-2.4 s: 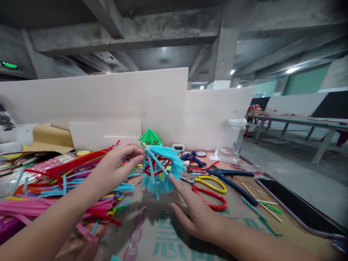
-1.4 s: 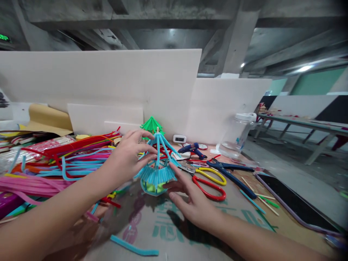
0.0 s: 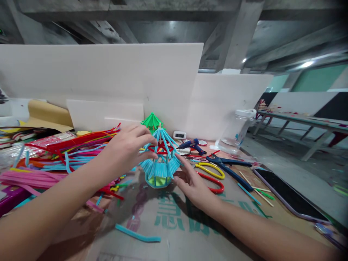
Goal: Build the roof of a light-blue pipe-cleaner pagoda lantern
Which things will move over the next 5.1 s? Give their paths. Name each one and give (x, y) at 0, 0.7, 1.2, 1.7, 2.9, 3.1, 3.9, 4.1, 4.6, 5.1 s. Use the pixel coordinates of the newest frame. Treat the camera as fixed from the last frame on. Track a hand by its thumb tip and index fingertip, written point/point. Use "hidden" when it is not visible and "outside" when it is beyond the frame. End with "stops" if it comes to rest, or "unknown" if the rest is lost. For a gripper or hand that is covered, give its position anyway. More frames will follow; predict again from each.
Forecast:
light-blue pipe-cleaner pagoda lantern: (160, 161) (158, 160) (157, 161) (164, 155) stops
short bent light-blue pipe cleaner: (137, 236) (137, 236) (137, 236) (137, 236) (137, 236) (135, 224) (154, 187) (154, 186) (154, 186) (154, 181)
long light-blue pipe cleaner: hidden hidden hidden hidden hidden hidden hidden hidden (129, 125) (119, 148)
left hand: (158, 154)/(155, 146) (156, 150)/(155, 153) (156, 150)/(156, 145) (137, 132)/(133, 139) (132, 151)/(133, 151) (135, 148)/(135, 149) (130, 156)/(131, 157) (133, 144)/(131, 146) (134, 126)/(137, 124) (137, 134)/(137, 136)
right hand: (173, 177)/(174, 155) (173, 179)/(173, 156) (173, 178)/(173, 156) (177, 167)/(179, 149) (159, 230)/(161, 208) (149, 228)/(150, 224) (160, 203)/(158, 192) (160, 203)/(158, 194) (165, 195)/(164, 187) (171, 189)/(169, 190)

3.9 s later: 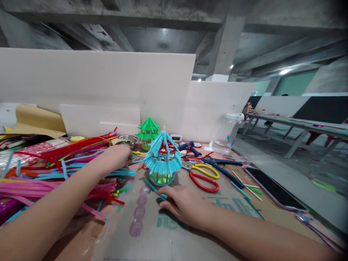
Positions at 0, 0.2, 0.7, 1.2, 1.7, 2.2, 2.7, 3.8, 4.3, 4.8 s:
light-blue pipe-cleaner pagoda lantern: (163, 159) (163, 159) (163, 159) (163, 159) (163, 159) (163, 159) (163, 159) (169, 163) (161, 158) (163, 162)
short bent light-blue pipe cleaner: (154, 189) (155, 189) (154, 188) (155, 183) (170, 177) (167, 178) (170, 181) (158, 204) (161, 208) (161, 208)
long light-blue pipe cleaner: hidden hidden (130, 131) (120, 153) (119, 156) (119, 156) (119, 156) hidden hidden hidden
left hand: (129, 160)/(130, 161) (132, 148)/(130, 150) (135, 131)/(137, 130) (137, 139)/(136, 140) (165, 171)/(163, 176) (162, 169)/(156, 172) (166, 176)/(161, 179) (175, 137)/(173, 140) (169, 134)/(165, 134) (168, 134)/(168, 135)
right hand: (161, 204)/(158, 194) (161, 205)/(159, 196) (165, 197)/(164, 189) (171, 191)/(169, 191) (176, 183)/(173, 184) (172, 188)/(169, 193) (174, 183)/(171, 185) (167, 200)/(165, 200) (201, 147)/(198, 149) (196, 161)/(191, 160)

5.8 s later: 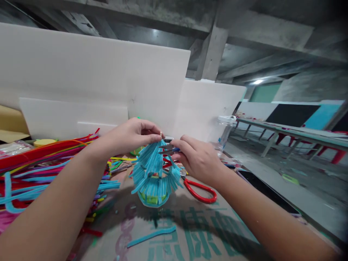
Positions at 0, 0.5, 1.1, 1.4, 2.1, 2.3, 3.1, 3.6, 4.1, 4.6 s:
small metal thread snips: (170, 150) (177, 151) (177, 151) (178, 150) (177, 151) (180, 147) (174, 156) (176, 155) stops
left hand: (163, 138)/(162, 141) (168, 140)/(167, 143) (169, 142)/(168, 145) (168, 141)/(167, 144) (169, 142)/(169, 145) stops
right hand: (172, 154)/(171, 146) (179, 154)/(177, 148) (182, 153)/(180, 151) (181, 154)/(178, 146) (182, 153)/(179, 151) (184, 152)/(181, 147) (179, 158)/(178, 153) (180, 158)/(177, 152) (183, 155)/(180, 150) (181, 157)/(178, 152)

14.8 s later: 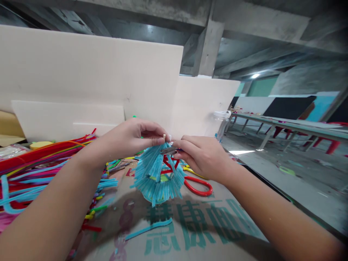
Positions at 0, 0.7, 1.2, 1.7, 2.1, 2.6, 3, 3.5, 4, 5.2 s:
light-blue pipe-cleaner pagoda lantern: (158, 173) (158, 173) (157, 172) (149, 169) (149, 168) (149, 169) (145, 169) (149, 172) stops
short bent light-blue pipe cleaner: (149, 228) (149, 228) (149, 228) (149, 228) (149, 228) (149, 228) (137, 236) (160, 157) (158, 156) (166, 154)
small metal thread snips: (170, 150) (171, 152) (174, 141) (178, 159) hidden hidden hidden hidden hidden hidden
left hand: (165, 141)/(168, 143) (165, 140)/(166, 143) (162, 139)/(164, 142) (158, 146)/(159, 143) (150, 128)/(153, 134) (144, 128)/(144, 132) (146, 132)/(147, 128) (153, 135)/(150, 138) (152, 135)/(147, 139) (155, 129)/(152, 137)
right hand: (174, 154)/(173, 149) (171, 156)/(172, 147) (178, 144)/(178, 139) (184, 161)/(178, 161) (182, 161)/(176, 161) (173, 200)/(174, 200) (151, 232)/(151, 233) (165, 170)/(169, 179) (159, 168)/(162, 174) (174, 168)/(178, 177)

